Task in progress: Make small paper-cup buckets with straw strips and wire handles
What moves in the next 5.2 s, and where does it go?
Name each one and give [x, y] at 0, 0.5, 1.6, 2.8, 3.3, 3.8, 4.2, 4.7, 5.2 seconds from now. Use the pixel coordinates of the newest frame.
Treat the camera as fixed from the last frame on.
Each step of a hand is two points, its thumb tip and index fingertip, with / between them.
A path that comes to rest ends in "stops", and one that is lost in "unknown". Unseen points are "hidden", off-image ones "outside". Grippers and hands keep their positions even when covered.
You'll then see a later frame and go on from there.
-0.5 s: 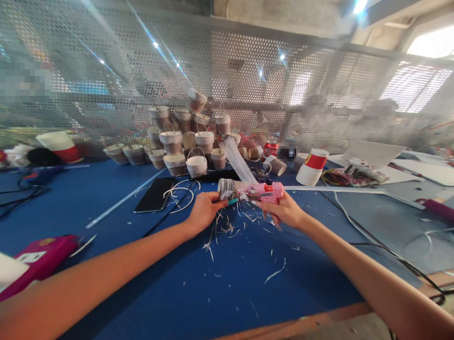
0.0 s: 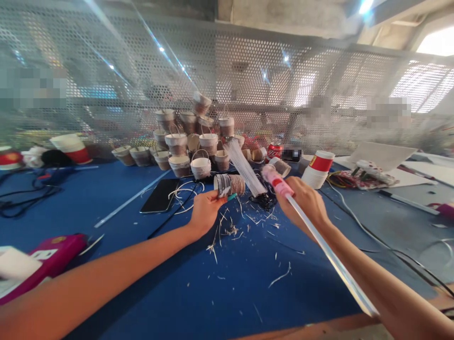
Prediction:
pink hot glue gun: [279, 184] [300, 202] [316, 199] stops
right hand: [280, 191]/[283, 193] [304, 193]/[311, 184] [258, 176]/[255, 176] [258, 186]/[259, 188] [271, 154]/[271, 161] unknown

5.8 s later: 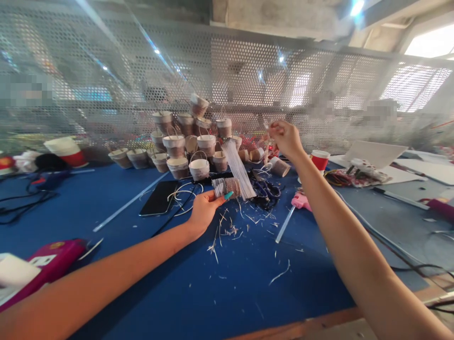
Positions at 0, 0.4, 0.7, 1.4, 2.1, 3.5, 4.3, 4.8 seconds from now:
small paper cup wrapped in straw: [226, 187] [226, 187] [227, 189] [226, 190] [231, 191] stops
tan straw strip: [270, 128] [275, 126] [267, 118] [233, 196] [237, 198] stops
left hand: [230, 198]/[229, 195] [230, 198]/[227, 198] [229, 198]/[229, 197] [231, 199]/[228, 201] [233, 203]/[228, 204] [235, 204]/[228, 210] [234, 204]/[233, 201] [234, 204]/[234, 201]
right hand: [271, 129]/[268, 130] [275, 120]/[277, 121] [267, 119]/[267, 123] [242, 199]/[240, 203] [247, 195]/[249, 202] [251, 193]/[255, 206] [246, 199]/[254, 200] [251, 197]/[253, 205]

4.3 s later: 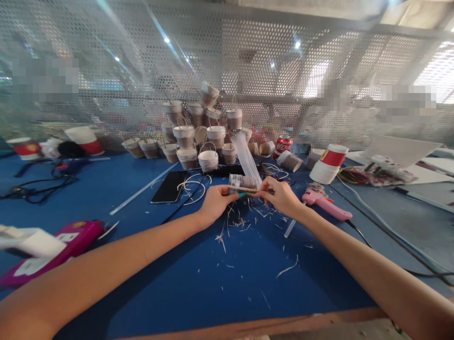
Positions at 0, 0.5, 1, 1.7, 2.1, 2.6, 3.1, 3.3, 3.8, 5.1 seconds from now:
tan straw strip: [248, 190] [248, 190] [250, 188] [251, 186] [257, 176] [247, 188] [247, 188] [247, 188] [251, 189] [266, 180]
left hand: [242, 196]/[241, 193] [242, 196]/[242, 193] [244, 197]/[245, 192] [244, 197]/[236, 203] [245, 197]/[241, 198] [243, 196]/[242, 192] [243, 196]/[242, 193] [244, 196]/[242, 195] [244, 197]/[237, 203] [246, 199]/[244, 200]
right hand: [254, 191]/[263, 193] [260, 190]/[262, 198] [260, 188]/[263, 194] [262, 186]/[266, 198] [263, 175]/[267, 193] [254, 190]/[263, 197] [256, 189]/[265, 198] [257, 189]/[264, 198] [260, 190]/[265, 201] [262, 176]/[271, 192]

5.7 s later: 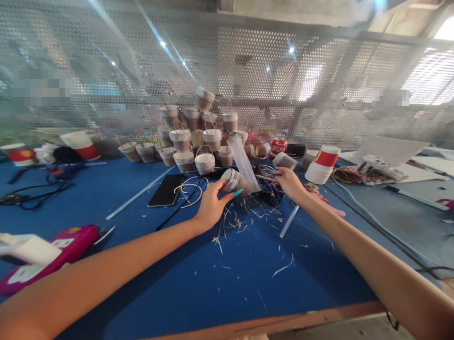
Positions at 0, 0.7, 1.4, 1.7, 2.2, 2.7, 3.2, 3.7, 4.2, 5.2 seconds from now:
small paper cup wrapped in straw: [232, 180] [233, 183] [241, 185] [230, 180] stops
tan straw strip: [267, 178] [269, 194] [270, 197] [280, 174] [276, 189] [274, 195] [273, 186] [260, 189] stops
black wire piece: [175, 212] [175, 212] [175, 212] [175, 212] [175, 212] [165, 215] [153, 219] [167, 204] [204, 188] [204, 170]
left hand: [234, 192]/[231, 184] [236, 197]/[230, 174] [240, 200]/[226, 173] [232, 193]/[217, 171] [214, 192]/[212, 172] [191, 201]/[196, 189] [186, 186]/[189, 183] [194, 163]/[197, 161] [215, 174]/[220, 175] [216, 177]/[218, 179]
right hand: [277, 177]/[274, 169] [280, 170]/[272, 174] [272, 201]/[277, 206] [278, 181]/[279, 188] [282, 177]/[274, 176] [280, 179]/[280, 181] [278, 166]/[275, 172] [273, 176]/[268, 170] [259, 193]/[252, 179] unknown

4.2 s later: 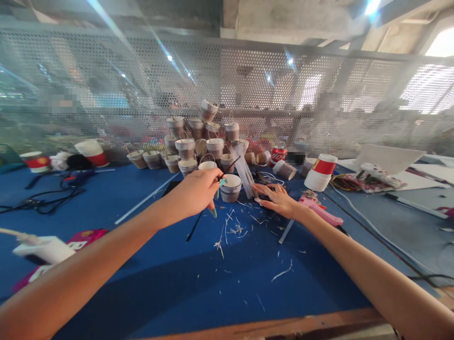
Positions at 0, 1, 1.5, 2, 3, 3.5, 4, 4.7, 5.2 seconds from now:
black wire piece: [210, 195] [214, 180] [223, 161] [230, 162] [231, 154] [231, 150] [228, 150] [230, 147] [231, 146]
left hand: [218, 182]/[222, 183] [219, 185]/[220, 186] [229, 169]/[233, 163] [234, 157]/[227, 170] [225, 152]/[221, 162] [223, 149]/[220, 157] [226, 149]/[222, 156] [226, 148]/[222, 156] [224, 147]/[219, 160]

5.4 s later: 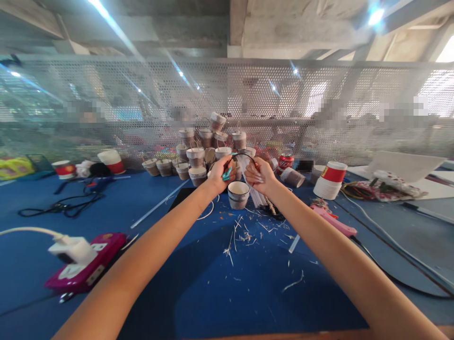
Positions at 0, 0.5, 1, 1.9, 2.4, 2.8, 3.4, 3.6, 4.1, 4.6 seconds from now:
black wire piece: [241, 154] [240, 154] [240, 153] [241, 156] [241, 158] [243, 164] [242, 167] stops
left hand: [232, 154]/[227, 167] [227, 156]/[224, 168] [222, 153]/[224, 168] [239, 165]/[236, 159] [236, 156]/[237, 165] [240, 167]/[241, 174] [242, 171]/[233, 187] [237, 168]/[232, 186] [238, 165]/[236, 181] [241, 167]/[234, 180]
right hand: [248, 157]/[260, 169] [249, 158]/[260, 167] [250, 156]/[258, 167] [248, 153]/[250, 165] [247, 154]/[249, 166] [245, 159]/[250, 170] [244, 163]/[249, 175] stops

